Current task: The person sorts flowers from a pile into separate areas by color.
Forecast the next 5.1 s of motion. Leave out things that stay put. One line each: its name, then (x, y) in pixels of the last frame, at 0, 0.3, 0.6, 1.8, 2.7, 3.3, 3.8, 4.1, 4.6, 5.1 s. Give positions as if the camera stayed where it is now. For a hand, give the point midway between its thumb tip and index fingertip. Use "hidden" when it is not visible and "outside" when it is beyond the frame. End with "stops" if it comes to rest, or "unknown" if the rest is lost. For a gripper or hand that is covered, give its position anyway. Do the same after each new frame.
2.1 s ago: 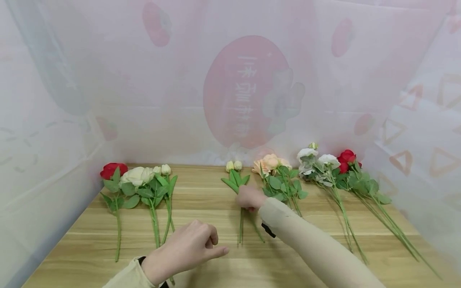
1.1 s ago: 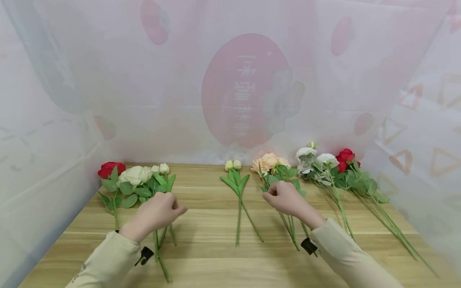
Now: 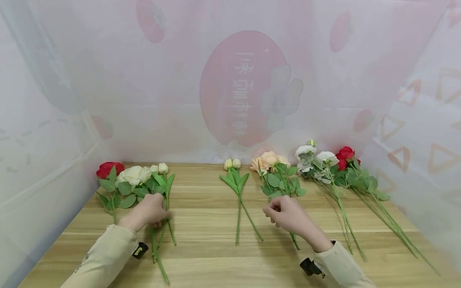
cream tulip: (167, 202) (168, 201) (174, 196) (220, 194) (242, 196) (238, 197) stops
short-stemmed white rose: (147, 191) (147, 191) (147, 191) (147, 191) (147, 191) (147, 191) (147, 191) (147, 191) (147, 191) (144, 206)
left hand: (161, 216) (159, 216) (164, 209) (214, 220) (208, 220) (207, 224) (202, 228) (176, 212) (143, 210) (140, 221)
right hand: (259, 213) (259, 213) (259, 214) (211, 201) (235, 197) (234, 205) (235, 205) (244, 208) (251, 207) (247, 210)

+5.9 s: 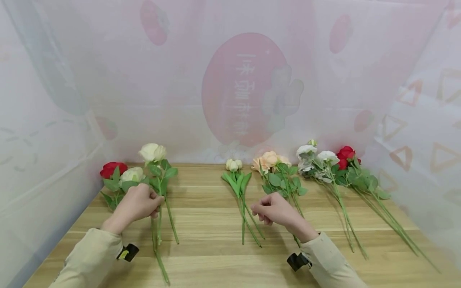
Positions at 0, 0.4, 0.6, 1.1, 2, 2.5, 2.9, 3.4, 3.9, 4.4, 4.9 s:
short-stemmed white rose: (159, 190) (175, 179) (187, 180) (209, 193) (211, 188) (217, 192) stops
long-stemmed white rose: (133, 184) (133, 184) (133, 184) (133, 184) (133, 184) (133, 184) (133, 184) (133, 184) (133, 184) (152, 214) hidden
left hand: (153, 205) (174, 193) (186, 198) (206, 212) (180, 207) (174, 210) (173, 211) (151, 210) (149, 211) (144, 220) unknown
right hand: (247, 211) (246, 211) (244, 213) (220, 206) (205, 195) (215, 193) (213, 190) (234, 185) (247, 196) (253, 198) (252, 200)

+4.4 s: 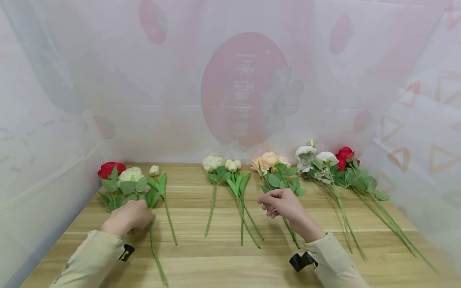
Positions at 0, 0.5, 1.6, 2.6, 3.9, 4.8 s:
long-stemmed white rose: (149, 216) hidden (188, 200) (202, 188) (202, 210) (202, 207)
right hand: (252, 199) (251, 200) (181, 232) (192, 210) (205, 220) (223, 208)

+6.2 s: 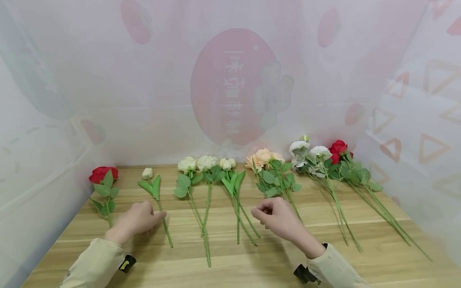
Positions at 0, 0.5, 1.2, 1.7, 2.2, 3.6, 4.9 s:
cream tulip: (158, 201) (158, 204) (149, 200) (169, 176) (200, 185) (232, 190) (237, 194)
left hand: (154, 220) (155, 226) (144, 212) (162, 199) (199, 216) (204, 224) (183, 215)
right hand: (246, 214) (245, 215) (247, 212) (240, 210) (208, 208) (231, 192) (253, 208)

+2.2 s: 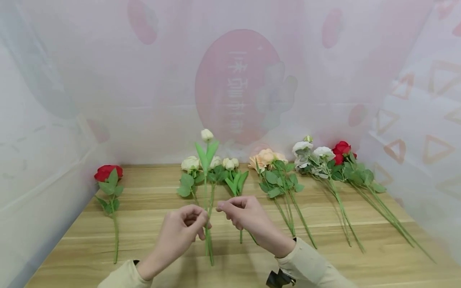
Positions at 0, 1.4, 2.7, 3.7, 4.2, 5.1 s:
cream tulip: (206, 184) (236, 189) (240, 193) stops
red rose: (113, 207) (113, 207) (113, 207) (113, 207) (114, 207) (122, 199)
left hand: (203, 215) (208, 223) (187, 214) (106, 220) (108, 225) (116, 221)
right hand: (212, 207) (234, 192) (257, 207) (280, 214) stops

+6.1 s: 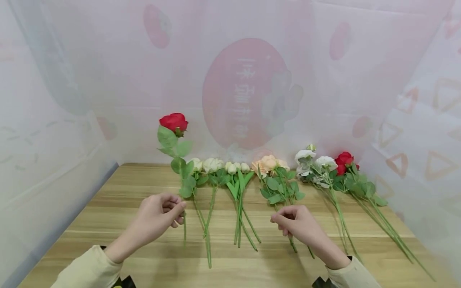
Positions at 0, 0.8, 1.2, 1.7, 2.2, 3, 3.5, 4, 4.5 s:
red rose: (181, 170) (236, 183) (250, 185) (299, 176) (347, 171) (368, 186) (366, 187) (365, 188) hidden
left hand: (180, 206) (233, 218) (235, 221) (199, 209) (190, 202) (191, 212) (189, 210) (187, 209) (185, 211)
right hand: (264, 218) (229, 207) (241, 209) (293, 197) (339, 186) (369, 198) (365, 190) (364, 200) unknown

